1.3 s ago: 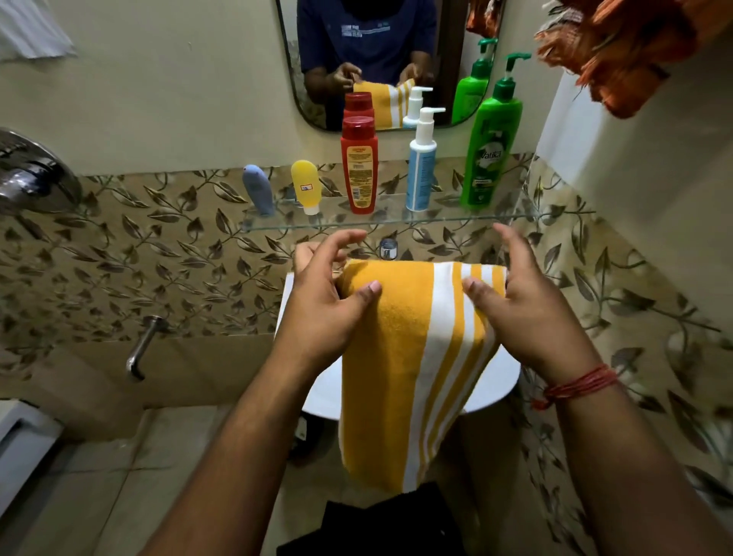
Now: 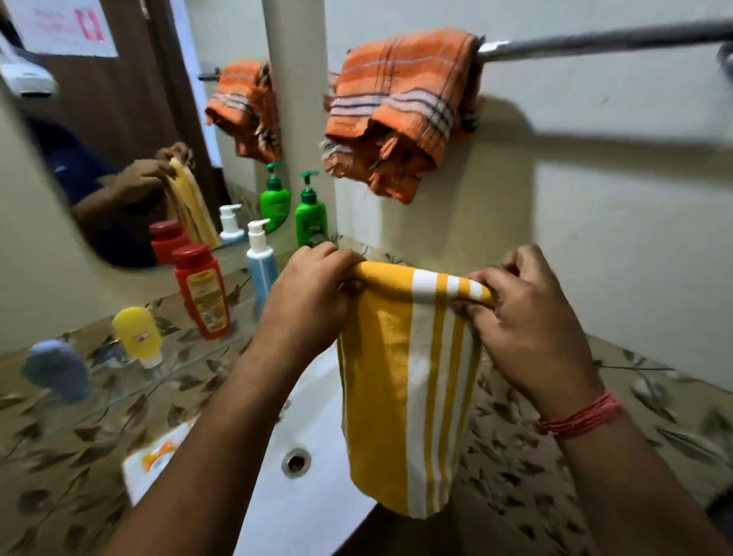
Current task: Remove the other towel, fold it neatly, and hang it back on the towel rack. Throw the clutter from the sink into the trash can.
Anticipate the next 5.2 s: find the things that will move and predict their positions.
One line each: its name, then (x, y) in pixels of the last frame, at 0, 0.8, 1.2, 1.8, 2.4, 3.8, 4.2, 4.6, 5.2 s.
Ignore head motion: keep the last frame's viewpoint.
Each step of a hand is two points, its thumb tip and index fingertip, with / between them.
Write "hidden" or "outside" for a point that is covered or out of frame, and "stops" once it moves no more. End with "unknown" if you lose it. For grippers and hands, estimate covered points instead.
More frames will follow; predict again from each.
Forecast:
yellow and white striped towel: (409, 384) (551, 144) (540, 167) (538, 168) (556, 166) (458, 179) hidden hidden hidden
left hand: (356, 278)/(363, 256) outside outside outside/(581, 27) outside/(567, 40) (292, 451)/(262, 421) (262, 516)/(220, 500) (207, 491)/(165, 486) (189, 481)/(156, 471)
right hand: (464, 302)/(464, 283) outside outside/(594, 11) (559, 18)/(562, 29) (611, 86)/(609, 49) (308, 429)/(312, 382) (282, 483)/(282, 436) (245, 472)/(248, 431) (250, 433)/(232, 432)

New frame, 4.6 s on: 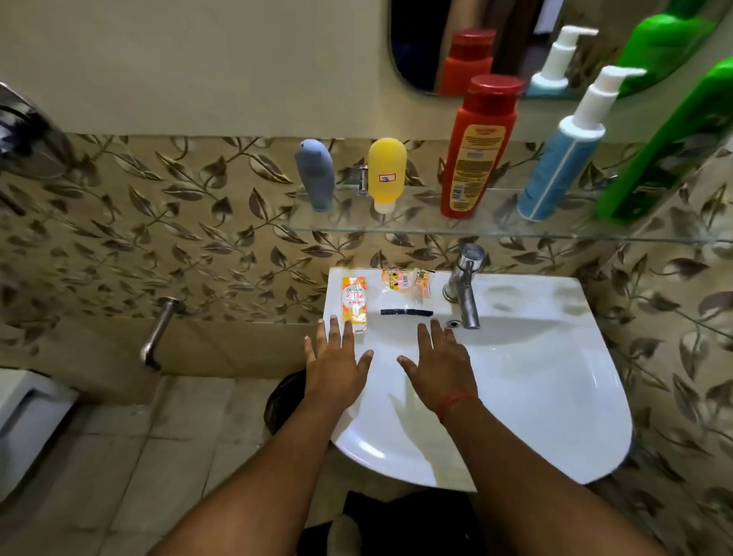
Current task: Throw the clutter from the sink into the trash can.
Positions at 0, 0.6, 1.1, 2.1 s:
orange and white soap wrapper: (354, 302) (356, 295) (266, 341) (266, 413)
clear packet with colorful top and black strip: (405, 291) (407, 288) (353, 325) (286, 412)
left hand: (368, 346)/(344, 316) (361, 321)/(344, 295) (279, 368)/(243, 345) (271, 427)/(252, 415)
right hand: (402, 356)/(423, 322) (423, 321)/(409, 308) (377, 337)/(369, 332) (296, 421)/(303, 415)

